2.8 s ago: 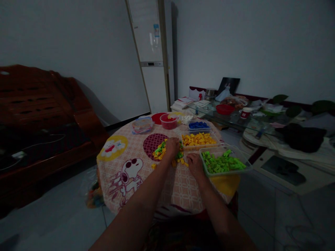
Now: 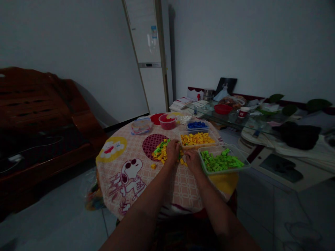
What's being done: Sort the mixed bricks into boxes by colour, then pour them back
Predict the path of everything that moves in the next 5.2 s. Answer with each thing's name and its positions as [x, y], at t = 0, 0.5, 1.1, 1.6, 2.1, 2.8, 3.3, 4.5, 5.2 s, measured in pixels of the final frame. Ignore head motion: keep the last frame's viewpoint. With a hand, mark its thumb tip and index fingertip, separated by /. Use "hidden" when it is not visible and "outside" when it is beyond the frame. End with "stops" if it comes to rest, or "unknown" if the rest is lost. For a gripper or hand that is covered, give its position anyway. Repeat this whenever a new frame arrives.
left hand: [178, 144]/[179, 142] [177, 146]/[179, 142] [178, 149]/[182, 148] [179, 151]/[182, 150] [182, 150]/[182, 150] [179, 148]/[181, 148] [181, 143]/[183, 141] [187, 143]/[187, 142] [184, 142]/[184, 142]

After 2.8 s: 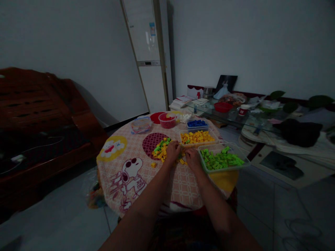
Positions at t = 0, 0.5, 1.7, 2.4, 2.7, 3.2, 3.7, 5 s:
left hand: [179, 146]/[180, 146] [181, 142]/[183, 140] [187, 142]/[187, 141] [183, 140]/[184, 140] [186, 141]/[184, 139] [187, 141]/[184, 138] [187, 141]/[185, 138] [184, 152]/[183, 150]

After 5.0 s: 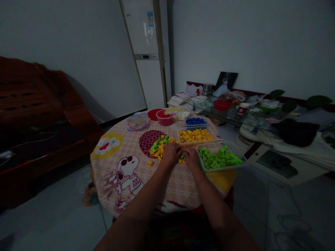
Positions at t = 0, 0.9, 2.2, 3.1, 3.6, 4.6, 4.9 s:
left hand: [182, 150]/[181, 149] [176, 143]/[178, 140] [178, 145]/[178, 144] [180, 153]/[183, 151] [181, 152]/[182, 152] stops

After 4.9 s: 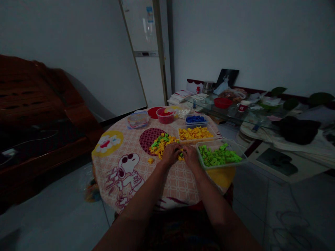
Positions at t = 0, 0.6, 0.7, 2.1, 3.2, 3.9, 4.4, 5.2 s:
small yellow brick: hidden hidden hidden hidden [185, 161] [187, 161] [187, 157] [187, 140]
left hand: [181, 151]/[181, 151] [181, 151]/[183, 152] [181, 151]/[183, 152] [182, 150]/[183, 148] [177, 138]/[178, 133] [174, 145]/[177, 143] stops
right hand: [183, 151]/[181, 153] [184, 152]/[180, 152] [184, 152]/[180, 152] [185, 149]/[182, 151] [185, 148]/[186, 154] [187, 163]/[184, 161] [187, 160]/[184, 156] [188, 141]/[185, 137]

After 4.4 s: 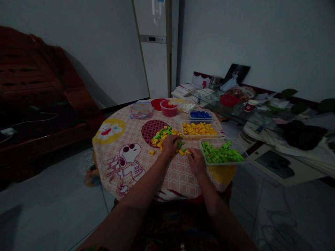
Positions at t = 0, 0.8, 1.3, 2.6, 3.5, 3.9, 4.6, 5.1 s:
small yellow brick: [188, 152] [190, 135] hidden hidden hidden hidden hidden hidden
small yellow brick: [182, 153] [182, 153] [182, 153] [187, 145] [188, 138] hidden hidden hidden
bunch of green bricks: hidden hidden hidden hidden hidden hidden [179, 143] [185, 147]
left hand: [177, 140]/[180, 138] [177, 141]/[180, 139] [177, 140]/[181, 139] [177, 140]/[180, 138] [176, 140]/[180, 139] [176, 140]/[180, 138] [169, 136]/[173, 132] [171, 138]/[175, 133]
right hand: [189, 155]/[186, 151] [191, 137]/[188, 132] [185, 154]/[183, 155] [186, 145]/[184, 148] [185, 138]/[186, 138] [185, 141]/[182, 141] [182, 149]/[178, 147] [182, 154]/[179, 152]

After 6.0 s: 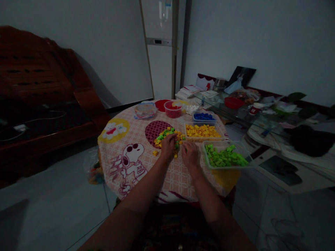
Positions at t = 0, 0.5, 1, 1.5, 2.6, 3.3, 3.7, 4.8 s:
left hand: [173, 139]/[177, 135] [171, 138]/[175, 134] [179, 145]/[181, 145] [179, 143]/[180, 143] [171, 141]/[174, 139] stops
right hand: [184, 147]/[179, 145] [185, 149]/[181, 147] [187, 150]/[182, 148] [187, 149]/[182, 148] [192, 148]/[188, 144] [195, 145]/[193, 145] [188, 148]/[185, 147] [193, 150]/[189, 148]

